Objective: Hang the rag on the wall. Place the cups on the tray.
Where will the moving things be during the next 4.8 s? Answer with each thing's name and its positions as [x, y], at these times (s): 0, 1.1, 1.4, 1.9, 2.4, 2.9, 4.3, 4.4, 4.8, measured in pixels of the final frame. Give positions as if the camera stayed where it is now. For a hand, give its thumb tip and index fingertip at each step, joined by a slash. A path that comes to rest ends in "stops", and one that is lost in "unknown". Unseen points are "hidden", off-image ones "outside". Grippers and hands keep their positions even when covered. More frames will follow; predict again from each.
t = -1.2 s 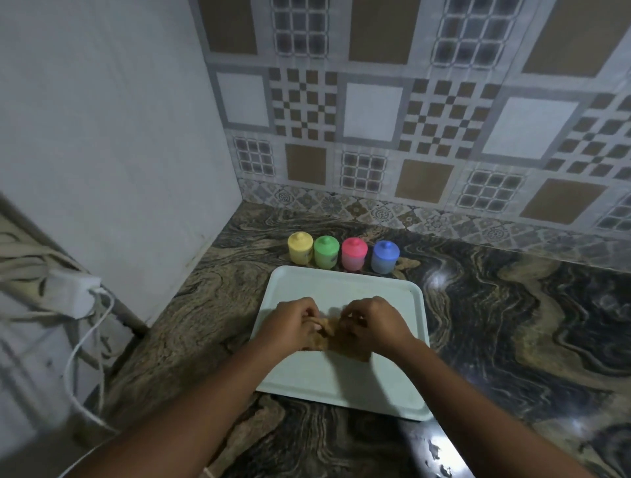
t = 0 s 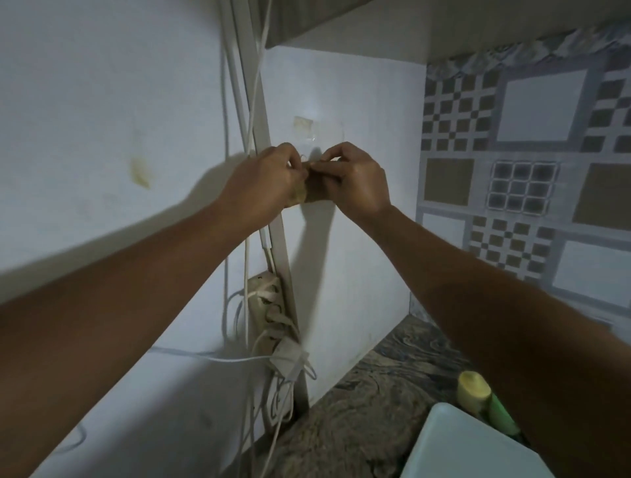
yellow lidded cup: [473, 391] [473, 391] [473, 391] [473, 391] [473, 391] [473, 391] [463, 390] [460, 399] [450, 409]
green lidded cup: [502, 416] [502, 416] [502, 416] [502, 416] [502, 416] [502, 416] [491, 407] [487, 415] [479, 424]
left hand: [308, 173]/[300, 171] [315, 244]/[317, 237] [321, 254]/[324, 247] [341, 268]/[338, 250] [432, 318]/[422, 286] [480, 388]/[466, 351] [474, 408]/[471, 382] [471, 419]/[468, 390] [460, 433]/[458, 397]
right hand: [320, 172]/[310, 166] [342, 218]/[340, 186] [341, 221]/[342, 183] [361, 242]/[372, 203] [445, 316]/[456, 283] [506, 401]/[514, 359] [495, 422]/[500, 406] [493, 433]/[498, 417] [479, 442]/[488, 414]

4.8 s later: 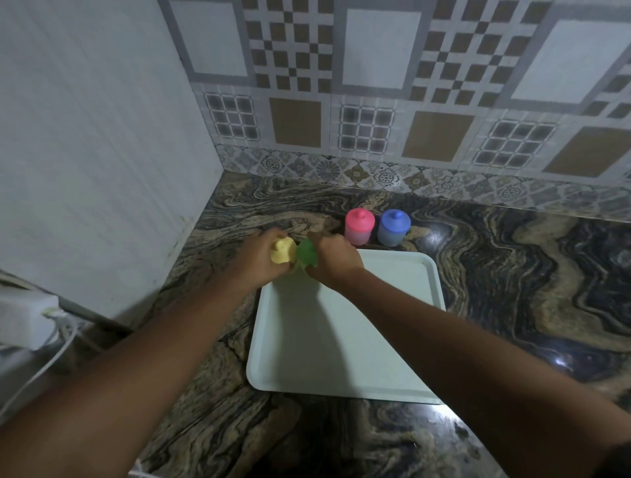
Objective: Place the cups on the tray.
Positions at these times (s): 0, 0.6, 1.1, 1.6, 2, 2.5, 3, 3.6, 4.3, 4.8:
yellow lidded cup: [283, 251] [286, 253] [282, 252] [278, 252] [278, 252] [278, 252] [278, 252] [278, 252] [278, 252] [295, 212]
green lidded cup: [307, 253] [312, 255] [321, 262] [321, 262] [321, 262] [321, 262] [321, 262] [321, 262] [321, 262] [329, 213]
pink lidded cup: [359, 226] [359, 226] [359, 226] [364, 223] [367, 217] [352, 248] [350, 254] [346, 259] [346, 259] [360, 215]
blue lidded cup: [393, 227] [393, 227] [393, 227] [395, 223] [393, 219] [382, 253] [377, 257] [379, 262] [379, 262] [392, 219]
pale green plastic tray: [347, 322] [347, 322] [347, 322] [347, 322] [347, 322] [347, 322] [347, 322] [347, 322] [347, 322] [360, 276]
left hand: [294, 269]/[286, 238] [302, 276]/[281, 223] [363, 225]/[344, 194] [369, 238]/[363, 215] [370, 232]/[368, 214] [361, 265]/[351, 236] [362, 269]/[348, 245] [282, 253]/[275, 238] [263, 314]/[258, 303] [276, 264]/[274, 255]
right hand: [310, 267]/[313, 240] [315, 278]/[321, 224] [384, 245]/[402, 202] [387, 236]/[399, 214] [383, 230]/[395, 212] [379, 266]/[384, 240] [373, 271]/[384, 241] [434, 300]/[439, 279] [450, 340]/[449, 325] [456, 291]/[468, 260]

